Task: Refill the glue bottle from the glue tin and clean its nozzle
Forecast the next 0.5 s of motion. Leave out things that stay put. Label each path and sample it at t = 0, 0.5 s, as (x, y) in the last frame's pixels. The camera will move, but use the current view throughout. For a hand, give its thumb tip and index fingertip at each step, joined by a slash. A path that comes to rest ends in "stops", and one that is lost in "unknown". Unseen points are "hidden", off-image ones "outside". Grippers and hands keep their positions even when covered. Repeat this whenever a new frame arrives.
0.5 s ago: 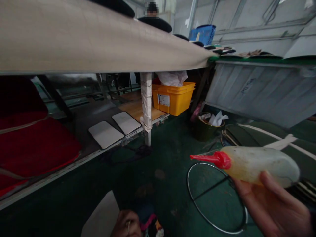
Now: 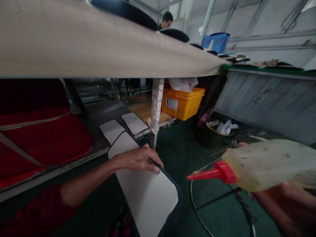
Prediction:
glue squeeze bottle with red nozzle: (267, 165) (284, 188)
white panel with dark edging: (144, 186) (154, 188)
left hand: (160, 174)/(165, 173) (179, 179)/(186, 182)
right hand: (271, 173)/(261, 150) (286, 204)/(267, 158)

